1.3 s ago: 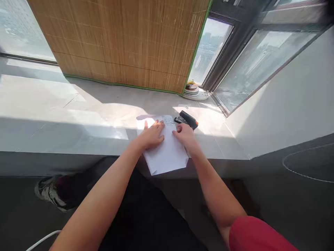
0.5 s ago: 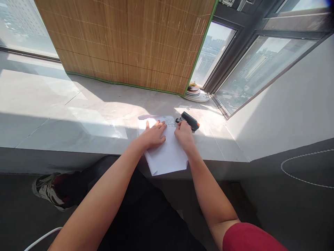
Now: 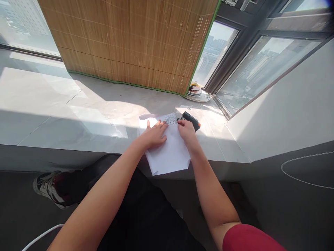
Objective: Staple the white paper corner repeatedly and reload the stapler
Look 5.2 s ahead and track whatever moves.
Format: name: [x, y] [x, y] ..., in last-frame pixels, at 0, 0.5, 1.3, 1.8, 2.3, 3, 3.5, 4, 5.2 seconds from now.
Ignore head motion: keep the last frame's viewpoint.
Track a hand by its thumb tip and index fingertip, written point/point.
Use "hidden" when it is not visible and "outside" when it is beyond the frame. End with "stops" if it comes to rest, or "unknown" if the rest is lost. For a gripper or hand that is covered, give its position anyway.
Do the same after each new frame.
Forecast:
right hand: [177, 125]/[174, 122] [177, 124]/[174, 122] [173, 132]/[167, 131] [191, 140]/[186, 141] [197, 159]/[191, 149] [206, 163]/[201, 156] [209, 161]/[202, 162] unknown

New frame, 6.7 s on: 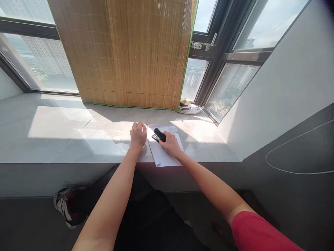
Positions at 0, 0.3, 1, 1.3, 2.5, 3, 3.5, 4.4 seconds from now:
white paper sheets: [165, 148] [184, 147] [183, 146] [146, 146] [127, 145] [127, 145] [143, 144] [163, 143]
black stapler with orange button: [159, 136] [181, 135] [179, 137] [146, 137] [125, 136] [125, 135] [139, 135] [162, 135]
left hand: [142, 126]/[144, 128] [144, 127]/[147, 130] [154, 127]/[152, 135] [171, 142]/[169, 148] [184, 153]/[174, 157] [166, 140]/[165, 147] [160, 135]/[161, 142] [146, 137]/[146, 135]
right hand: [161, 140]/[164, 140] [180, 138]/[185, 138] [172, 126]/[174, 124] [144, 125]/[149, 121] [181, 129]/[183, 135] [121, 134]/[125, 135] unknown

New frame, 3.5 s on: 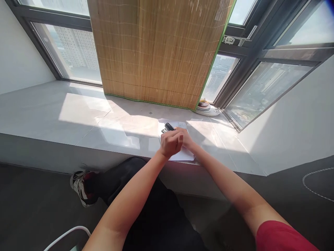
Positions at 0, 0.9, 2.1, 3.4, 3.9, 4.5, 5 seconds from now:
white paper sheets: [160, 140] [177, 141] stops
black stapler with orange button: [156, 130] [179, 133] [179, 133] [182, 131] [179, 134] stops
short strip of staples: hidden hidden hidden hidden [172, 130] [197, 115] [197, 121]
left hand: [180, 133]/[179, 140] [161, 133]/[161, 131] [153, 123]/[157, 122] [151, 118]/[158, 114] [159, 116]/[171, 116] [156, 116]/[160, 114] [149, 117]/[151, 116]

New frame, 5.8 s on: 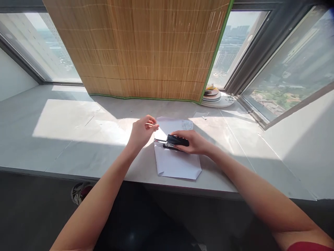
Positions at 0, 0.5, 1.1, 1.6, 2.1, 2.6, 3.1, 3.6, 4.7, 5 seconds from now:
long strip of staples: [151, 125] [158, 134] [161, 138] [160, 139] [160, 140] [160, 141] [160, 140] hidden hidden hidden
left hand: [159, 125]/[156, 125] [162, 135]/[161, 137] [166, 142]/[167, 141] [167, 143]/[167, 141] [166, 143]/[167, 141] [167, 144]/[166, 141] [166, 144]/[166, 142] [166, 143]/[165, 142] [164, 135]/[164, 132] [163, 138]/[164, 137]

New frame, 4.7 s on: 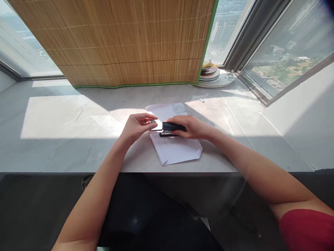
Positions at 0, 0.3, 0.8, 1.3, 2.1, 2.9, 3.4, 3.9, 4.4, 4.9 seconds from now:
white paper sheets: [174, 136] [174, 136] [174, 136] [174, 136] [174, 136] [173, 134] [170, 137] [170, 141] [172, 141] [176, 143]
black stapler with orange button: [173, 129] [173, 129] [173, 129] [173, 129] [172, 135] [197, 105] [195, 110] [195, 111] [193, 113] [190, 114]
left hand: [158, 123]/[157, 120] [157, 127]/[158, 125] [160, 132]/[161, 130] [159, 133]/[159, 133] [166, 143]/[164, 124] [160, 109]/[161, 107] [156, 108]/[159, 108] [158, 110]/[160, 110] [159, 110]/[160, 110] [161, 111]/[162, 111]
right hand: [173, 132]/[166, 126] [173, 132]/[165, 126] [173, 133]/[165, 126] [173, 132]/[165, 126] [172, 139]/[163, 134] [199, 105]/[193, 101] [193, 112]/[186, 106] [193, 113]/[187, 106] [191, 115]/[185, 109] [187, 116]/[180, 110]

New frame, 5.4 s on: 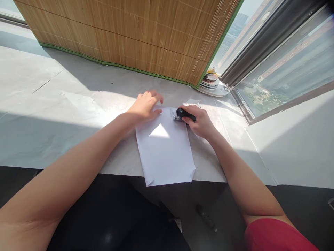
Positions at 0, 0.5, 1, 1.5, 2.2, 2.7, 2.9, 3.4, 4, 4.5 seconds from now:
black stapler with orange button: [185, 115] [185, 115] [183, 116] [183, 116] [182, 116] [182, 116] [181, 116] [179, 118] [181, 113] [191, 112]
left hand: [161, 112]/[162, 108] [164, 133]/[173, 127] [163, 133]/[173, 128] [163, 132]/[173, 127] [163, 133]/[173, 128] [163, 133]/[173, 128] [163, 133]/[173, 128] [163, 132]/[173, 128] [163, 133]/[172, 128] [161, 131]/[170, 125]
right hand: [183, 117]/[176, 110] [183, 117]/[176, 110] [182, 116]/[175, 112] [181, 117]/[175, 112] [180, 117]/[174, 113] [180, 117]/[173, 112] [180, 117]/[173, 113] [178, 119]/[172, 118] [183, 114]/[176, 109] [193, 109]/[189, 106]

